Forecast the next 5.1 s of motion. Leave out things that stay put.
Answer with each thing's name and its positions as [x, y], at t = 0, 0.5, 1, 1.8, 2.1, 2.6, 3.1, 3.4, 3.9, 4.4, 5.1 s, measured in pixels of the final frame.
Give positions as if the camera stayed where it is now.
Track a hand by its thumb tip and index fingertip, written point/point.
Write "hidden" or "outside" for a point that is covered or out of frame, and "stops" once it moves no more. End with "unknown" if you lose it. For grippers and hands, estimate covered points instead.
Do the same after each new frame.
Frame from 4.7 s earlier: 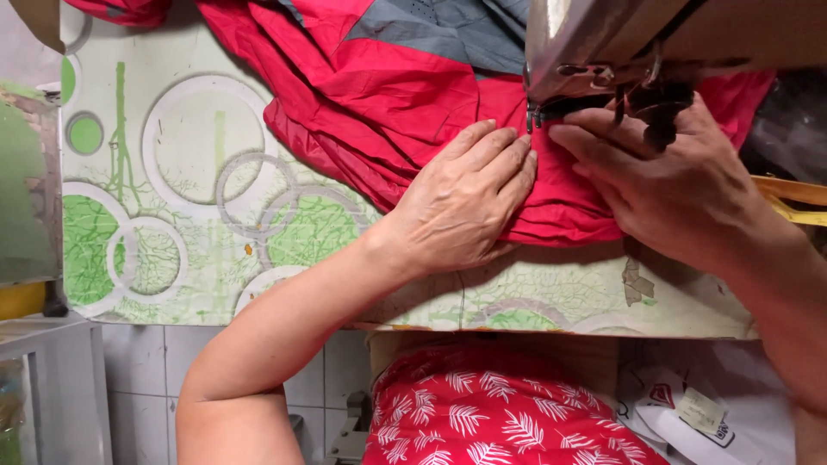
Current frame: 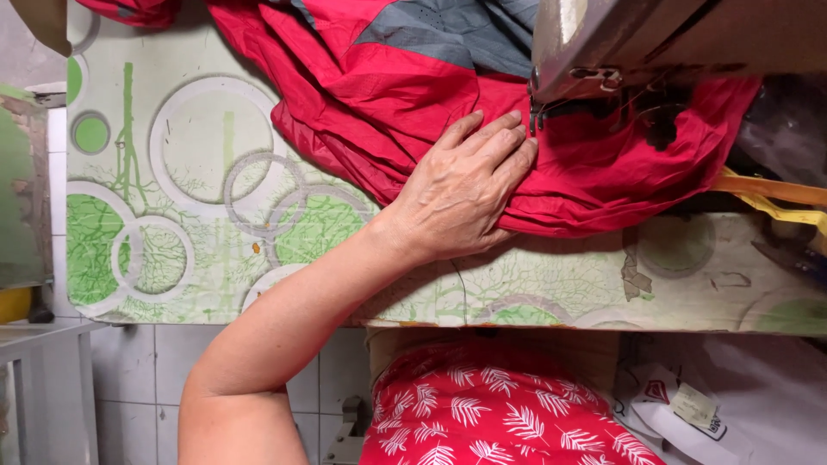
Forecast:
red and gray jacket: [456, 90] [459, 89] [458, 93] [453, 85] [456, 85] [456, 85] [458, 86] [458, 86] [457, 86] [461, 89] [483, 107]
left hand: [516, 225]/[534, 144] [517, 230]/[535, 145] [510, 228]/[532, 151] [505, 222]/[529, 143] [506, 221]/[529, 142] [507, 220]/[528, 142] [507, 223]/[530, 142] [507, 224]/[530, 143] [508, 227]/[530, 143] [548, 249]/[533, 150] [446, 153]/[463, 63]

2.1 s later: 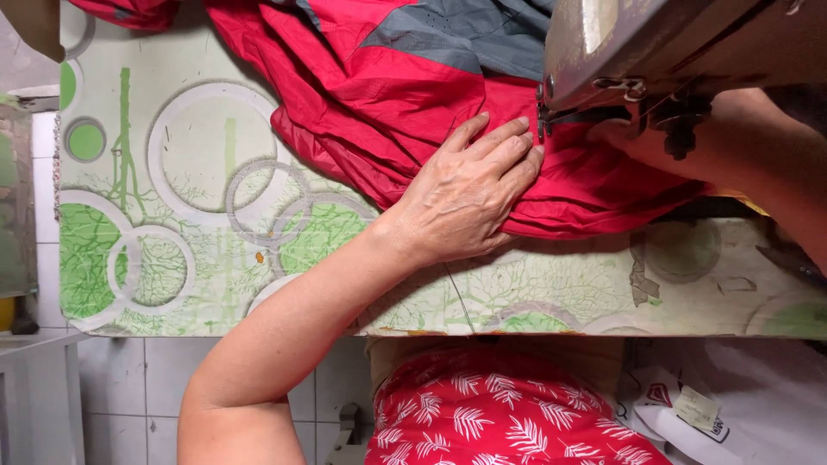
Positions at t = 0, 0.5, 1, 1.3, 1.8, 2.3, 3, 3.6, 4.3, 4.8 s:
red and gray jacket: [465, 94] [465, 94] [466, 95] [466, 95] [466, 96] [471, 99] [494, 117] [506, 135] [516, 148] [517, 166]
left hand: [516, 231]/[541, 153] [517, 230]/[540, 152] [517, 232]/[542, 152] [517, 234]/[542, 154] [517, 237]/[542, 153] [567, 262]/[547, 161] [457, 163]/[474, 73] [443, 104]/[393, 18] [454, 49]/[499, 5] [494, 160]/[503, 133]
right hand: [603, 131]/[588, 83] [589, 128]/[570, 97] [590, 129]/[566, 97] [593, 122]/[576, 90] [601, 131]/[622, 116] [702, 97]/[750, 86] [692, 167]/[711, 131] [676, 179]/[748, 113] [637, 259]/[648, 213] [648, 206]/[642, 164]

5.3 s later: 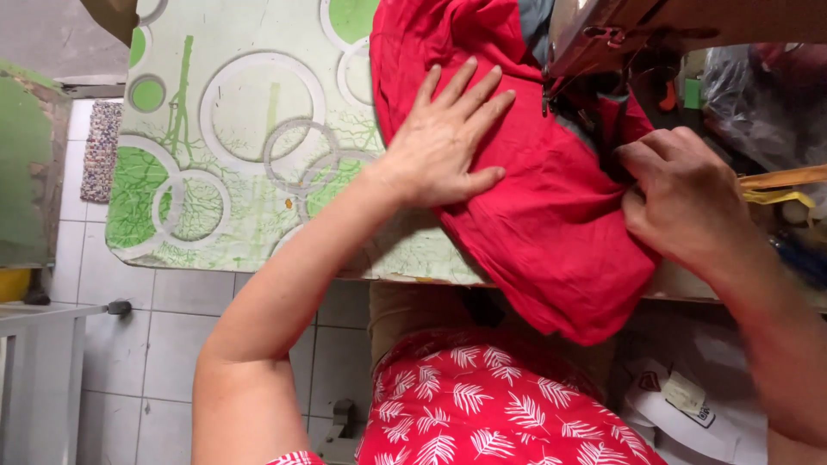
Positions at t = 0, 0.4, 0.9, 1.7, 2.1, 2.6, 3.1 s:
red and gray jacket: [523, 124] [523, 118] [521, 114] [507, 108] stops
left hand: [504, 171]/[509, 90] [508, 172]/[514, 109] [588, 224]/[573, 157] [576, 223]/[557, 154] stops
right hand: [639, 188]/[620, 159] [713, 194]/[722, 163] [732, 220]/[730, 203] [729, 194]/[719, 178] stops

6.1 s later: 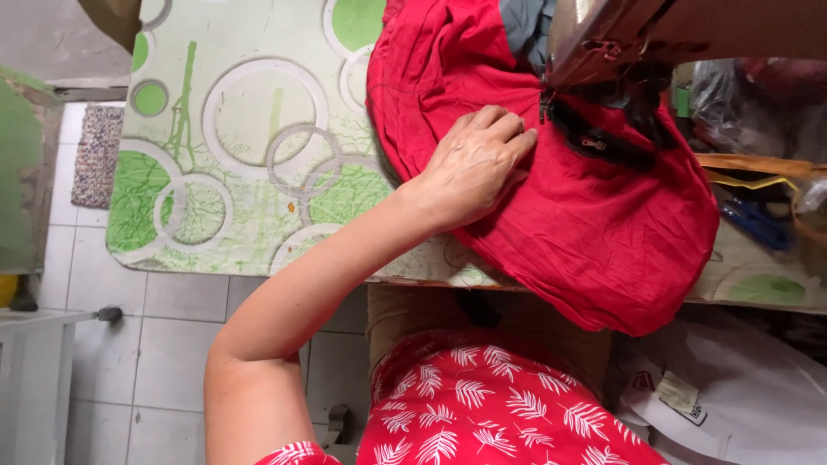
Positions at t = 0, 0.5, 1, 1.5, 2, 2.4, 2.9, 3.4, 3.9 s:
red and gray jacket: [527, 132] [528, 134] [523, 136] [520, 138] [487, 119] [442, 109] [417, 110] [409, 134] [366, 166]
left hand: [520, 174]/[530, 143] [521, 171]/[522, 148] [526, 82]/[518, 48] [514, 60]/[519, 59] [409, 44]/[424, 36] [356, 42]/[355, 8] [332, 73]/[322, 64] [319, 115]/[303, 100] [273, 166]/[264, 156]

